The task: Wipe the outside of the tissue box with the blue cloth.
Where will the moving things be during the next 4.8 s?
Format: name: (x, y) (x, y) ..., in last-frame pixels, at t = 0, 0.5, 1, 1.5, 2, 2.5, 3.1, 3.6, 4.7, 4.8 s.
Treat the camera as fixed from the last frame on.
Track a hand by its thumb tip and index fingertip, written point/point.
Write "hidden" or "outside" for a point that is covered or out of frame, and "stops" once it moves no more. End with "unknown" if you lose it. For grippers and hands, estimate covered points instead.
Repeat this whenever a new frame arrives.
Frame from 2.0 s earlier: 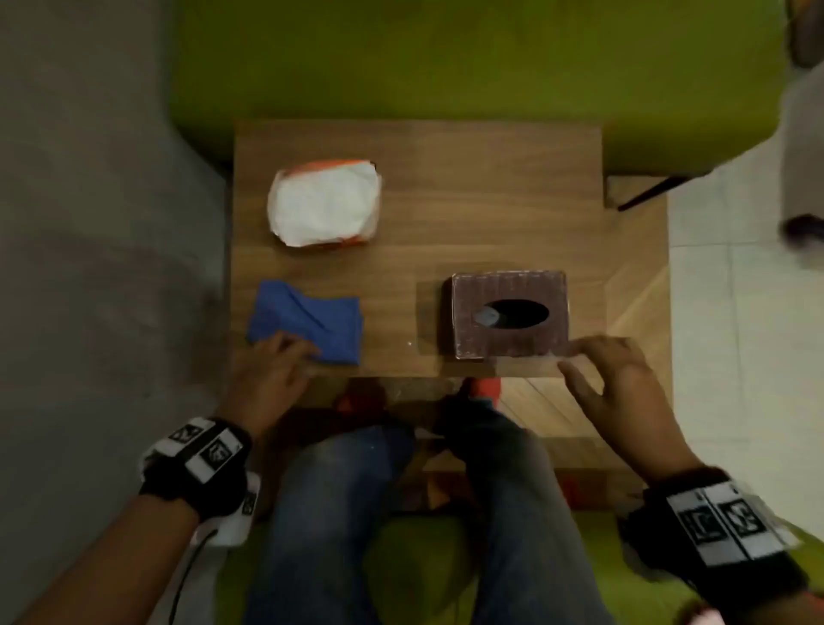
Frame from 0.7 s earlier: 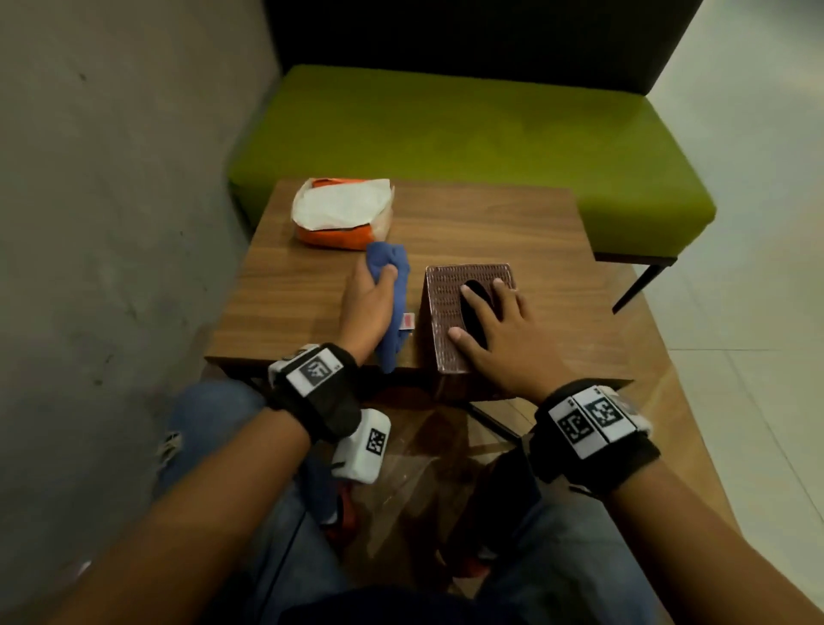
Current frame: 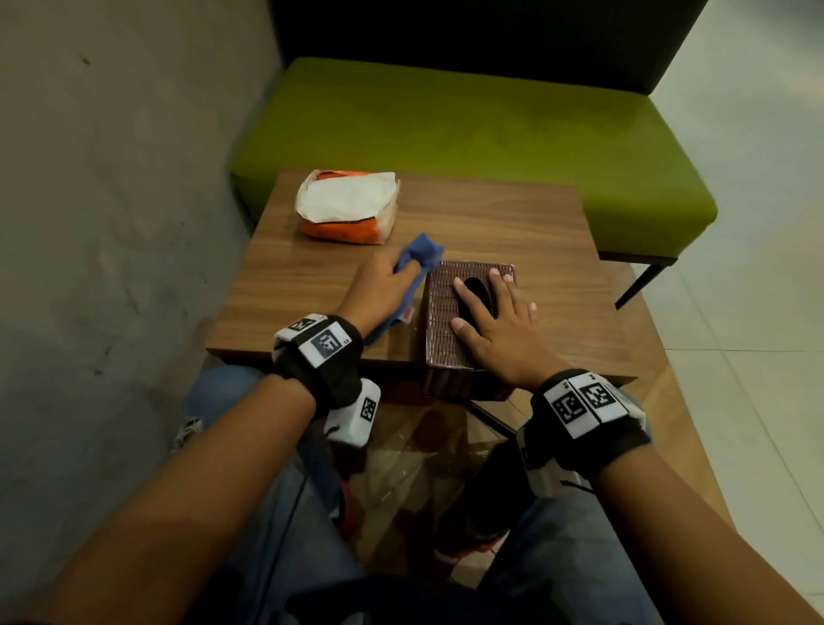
blue cloth: (407, 281) (418, 316) (421, 347) (399, 338) (384, 333) (430, 371) (418, 363) (411, 336) (417, 358) (396, 332)
brown woven tissue box: (470, 323) (467, 321) (471, 323) (460, 335) (458, 325) (456, 318) (456, 312) (452, 331) stops
left hand: (413, 267)/(416, 281) (421, 312)/(430, 298) (417, 347)/(424, 316) (396, 355)/(405, 322) (385, 339)/(389, 308) (421, 400)/(435, 354) (413, 388)/(424, 347) (408, 365)/(417, 323) (410, 386)/(424, 345) (389, 359)/(400, 318)
right hand: (455, 316)/(457, 277) (454, 315)/(457, 275) (453, 314)/(458, 275) (442, 341)/(462, 287) (451, 337)/(463, 280) (459, 335)/(458, 282) (447, 327)/(462, 280) (452, 346)/(476, 321) (456, 344)/(472, 307) (456, 342)/(471, 304)

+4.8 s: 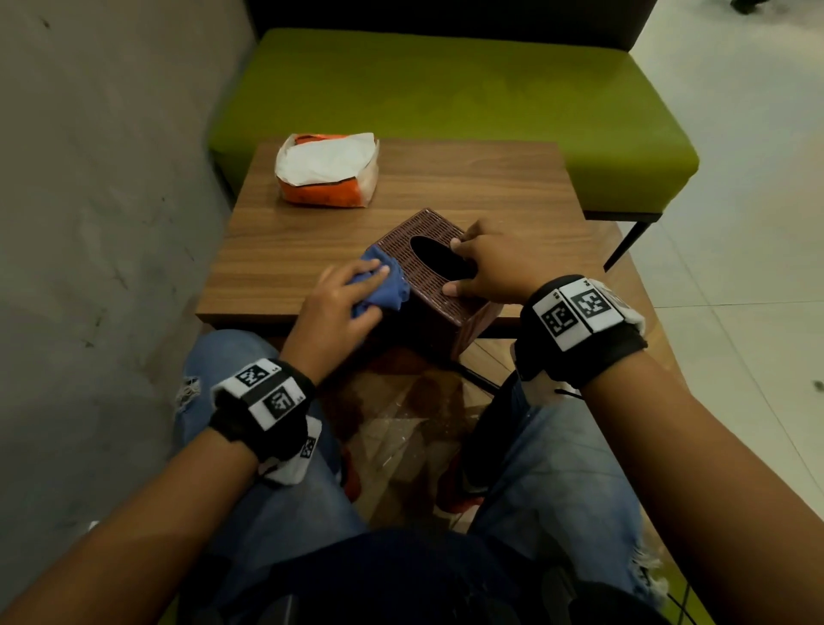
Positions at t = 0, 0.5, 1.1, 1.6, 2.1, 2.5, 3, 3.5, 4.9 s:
blue cloth: (382, 283) (404, 300) (388, 296) (395, 305) (395, 284) (381, 271) (408, 300) (370, 196) (437, 245)
brown woven tissue box: (438, 274) (447, 270) (441, 262) (439, 264) (436, 258) (437, 255) (438, 251) (452, 258) (423, 232)
left hand: (376, 306)/(385, 267) (397, 320)/(413, 283) (392, 297)/(394, 272) (393, 309)/(395, 276) (389, 294)/(394, 263) (379, 279)/(381, 245) (401, 320)/(411, 283) (362, 167)/(367, 163) (441, 264)/(442, 228)
right hand: (442, 288)/(455, 254) (444, 285)/(484, 276) (412, 275)/(433, 228) (426, 276)/(433, 232) (416, 265)/(430, 226) (418, 265)/(430, 225) (421, 263)/(431, 223) (420, 286)/(466, 223) (406, 286)/(508, 227)

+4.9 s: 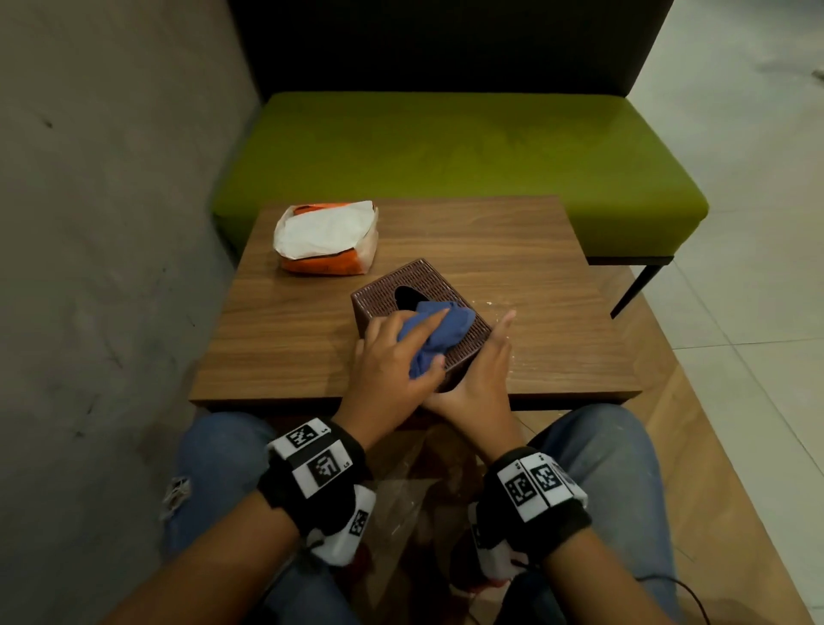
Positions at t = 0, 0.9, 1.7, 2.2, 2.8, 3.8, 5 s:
blue cloth: (435, 332) (481, 328) (466, 330) (437, 291) (454, 309) (434, 366) (354, 291)
brown woven tissue box: (420, 320) (415, 320) (401, 322) stops
left hand: (440, 355)/(440, 312) (472, 349)/(482, 323) (459, 348)/(463, 329) (429, 304)/(438, 280) (441, 326)/(453, 302) (410, 397)/(434, 359) (348, 306)/(357, 285)
right hand: (403, 382)/(511, 310) (407, 390)/(475, 316) (409, 386)/(461, 311) (407, 393)/(464, 325) (410, 393)/(462, 318) (412, 398)/(465, 322) (406, 389)/(458, 315)

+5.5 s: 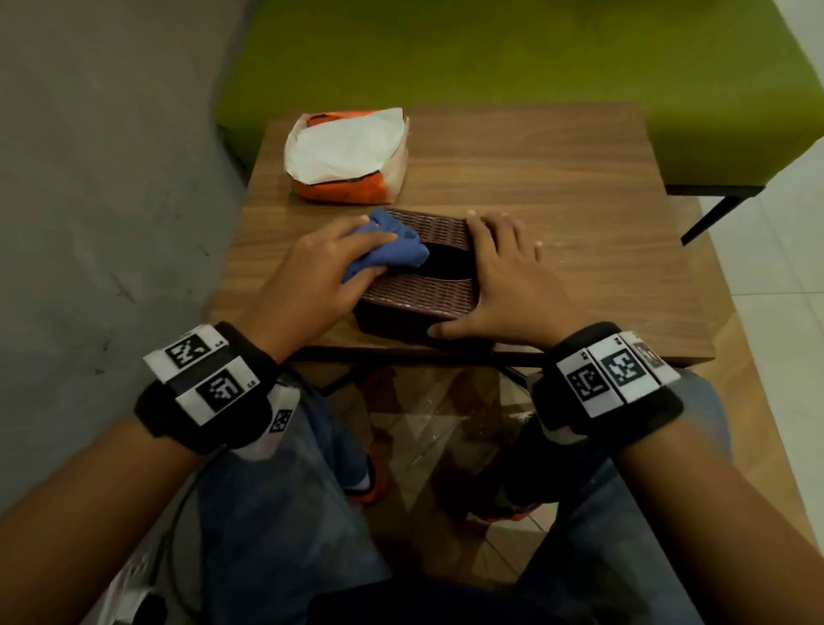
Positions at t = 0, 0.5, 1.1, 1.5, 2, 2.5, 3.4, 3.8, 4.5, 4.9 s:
blue cloth: (388, 245) (416, 208) (385, 251) (423, 290) (454, 267) (456, 271) (415, 297) (428, 286) (372, 290) (427, 298)
brown woven tissue box: (429, 273) (424, 274) (428, 270) (424, 267) (421, 265) (430, 274) (445, 273) (446, 283) (432, 296) (412, 287)
left hand: (381, 267)/(391, 237) (405, 215)/(415, 189) (376, 267)/(377, 238) (405, 320)/(423, 283) (462, 276)/(447, 274) (464, 282)/(456, 280) (459, 289)/(425, 292) (462, 290)/(437, 283) (393, 288)/(404, 286) (452, 288)/(447, 287)
right hand: (428, 330)/(471, 207) (431, 329)/(478, 219) (432, 321)/(478, 218) (434, 308)/(482, 222) (437, 333)/(477, 223) (454, 344)/(475, 228) (406, 344)/(475, 237) (453, 355)/(463, 229) (471, 352)/(442, 232) (457, 346)/(445, 228)

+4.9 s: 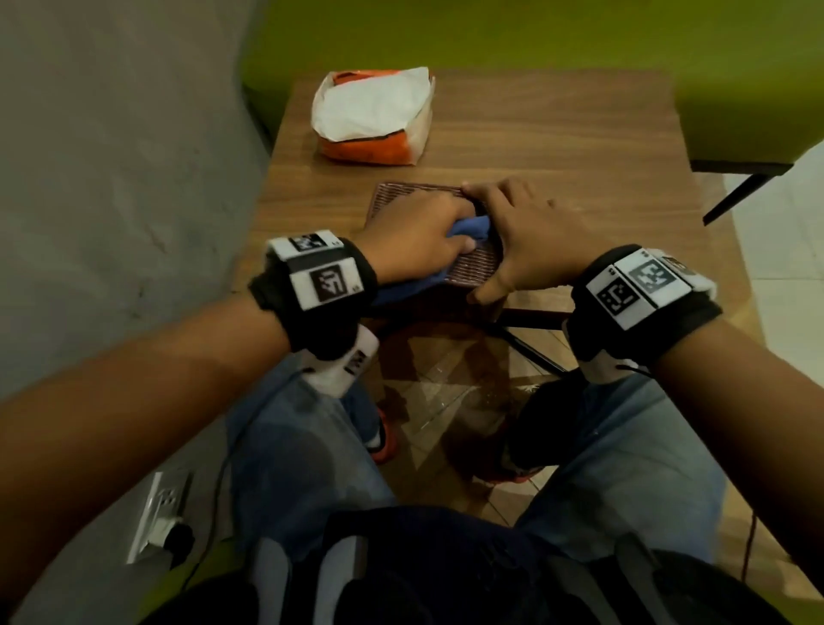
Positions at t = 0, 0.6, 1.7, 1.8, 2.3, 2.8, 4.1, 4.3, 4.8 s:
blue cloth: (448, 250) (415, 214) (388, 166) (411, 157) (455, 195) (474, 197) (503, 210) (447, 164) (504, 255)
brown woven tissue box: (433, 241) (448, 248) (480, 204) (468, 203) (454, 256) (447, 258) (444, 227) (465, 231) (446, 224)
left hand: (472, 241)/(467, 240) (405, 213)/(413, 188) (465, 187)/(378, 151) (466, 222)/(392, 135) (464, 211)/(448, 184) (489, 200)/(480, 189) (491, 236)/(521, 177) (455, 184)/(462, 135) (486, 279)/(507, 230)
right hand: (474, 298)/(467, 185) (474, 306)/(486, 188) (434, 288)/(544, 205) (457, 291)/(548, 191) (469, 325)/(504, 206) (455, 323)/(506, 209) (455, 292)/(509, 201) (459, 291)/(522, 196) (463, 301)/(490, 239)

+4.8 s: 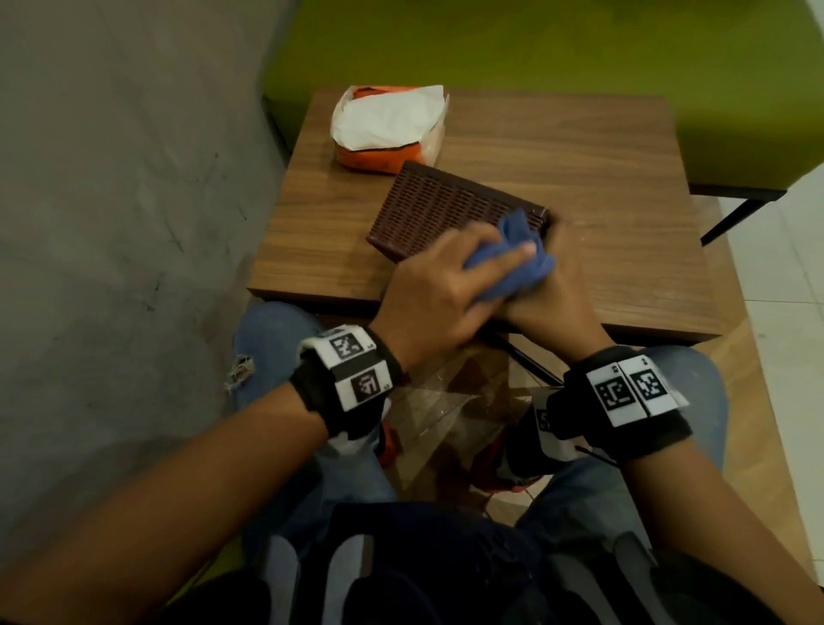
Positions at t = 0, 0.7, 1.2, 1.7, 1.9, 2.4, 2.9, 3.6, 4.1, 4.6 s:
blue cloth: (512, 259) (503, 194) (461, 226) (405, 193) (398, 207) (492, 195) (511, 190) (519, 224) (394, 199) (464, 145)
brown woven tissue box: (457, 229) (458, 237) (464, 237) (459, 227) (466, 228) (458, 212) (455, 221) (463, 209) (464, 210) (469, 224)
left hand: (495, 281)/(516, 235) (502, 213)/(513, 166) (439, 247)/(464, 203) (404, 188)/(403, 180) (402, 190)/(398, 192) (489, 204)/(495, 147) (489, 212)/(509, 162) (496, 243)/(515, 205) (385, 107)/(370, 85) (470, 153)/(418, 132)
right hand: (470, 303)/(498, 246) (466, 303)/(524, 223) (475, 308)/(528, 227) (422, 271)/(483, 143) (416, 256)/(458, 153) (438, 262)/(493, 150) (444, 244)/(504, 187) (462, 261)/(523, 187) (451, 275)/(520, 180) (449, 275)/(510, 180)

